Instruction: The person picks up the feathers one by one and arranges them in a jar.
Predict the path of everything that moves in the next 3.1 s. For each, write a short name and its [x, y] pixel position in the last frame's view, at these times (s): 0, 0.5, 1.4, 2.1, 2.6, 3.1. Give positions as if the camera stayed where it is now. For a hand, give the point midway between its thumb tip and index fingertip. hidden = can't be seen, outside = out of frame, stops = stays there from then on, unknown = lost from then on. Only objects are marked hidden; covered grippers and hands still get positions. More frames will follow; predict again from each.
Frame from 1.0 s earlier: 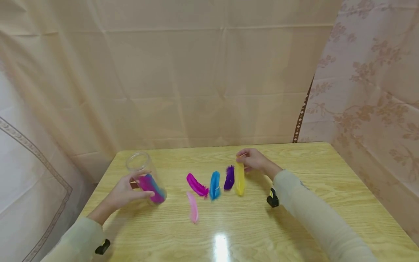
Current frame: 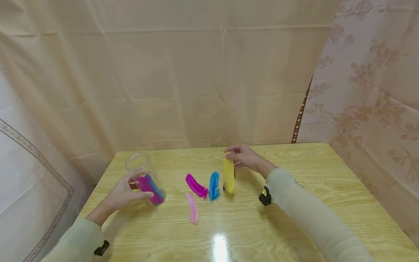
yellow feather: [229, 175] [227, 175] [223, 171] [215, 166] [211, 163] [200, 166]
right hand: [227, 154] [224, 154] [219, 148] [210, 144] [202, 143] [187, 146]

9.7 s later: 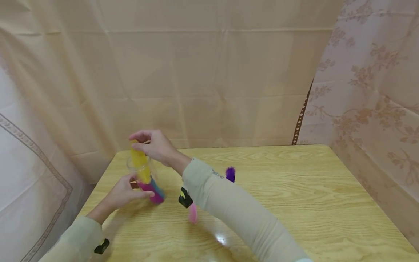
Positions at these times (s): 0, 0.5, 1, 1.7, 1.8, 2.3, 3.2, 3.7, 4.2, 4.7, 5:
yellow feather: [141, 164] [145, 175] [150, 186] stops
right hand: [131, 143] [130, 143] [130, 144] [130, 144] [129, 145] [129, 145] [137, 144] [161, 139] [193, 138] [212, 142] [222, 149]

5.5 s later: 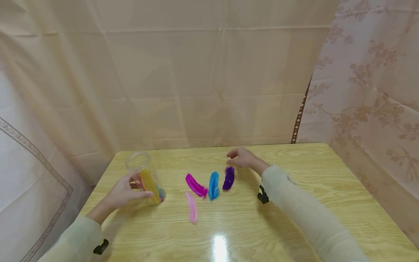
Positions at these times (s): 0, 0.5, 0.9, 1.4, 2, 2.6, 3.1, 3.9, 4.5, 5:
right hand: [228, 159] [229, 166] [230, 168] [229, 169] [228, 171] [229, 170] [230, 167] stops

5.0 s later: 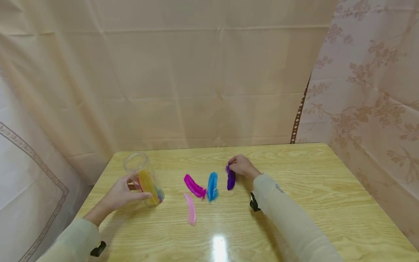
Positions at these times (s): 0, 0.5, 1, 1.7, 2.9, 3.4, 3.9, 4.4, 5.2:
purple feather: [231, 178] [232, 175] [227, 170] [218, 161] [209, 155] [206, 155] [201, 155] [192, 159] [166, 158]
right hand: [230, 166] [231, 163] [226, 157] [219, 150] [207, 142] [205, 142] [200, 141] [190, 144] [163, 141]

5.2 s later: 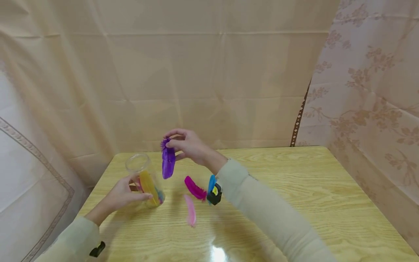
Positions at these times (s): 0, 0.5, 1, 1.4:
purple feather: [168, 159] [152, 160] [153, 162] [149, 157]
right hand: [165, 142] [149, 142] [147, 144] [143, 139]

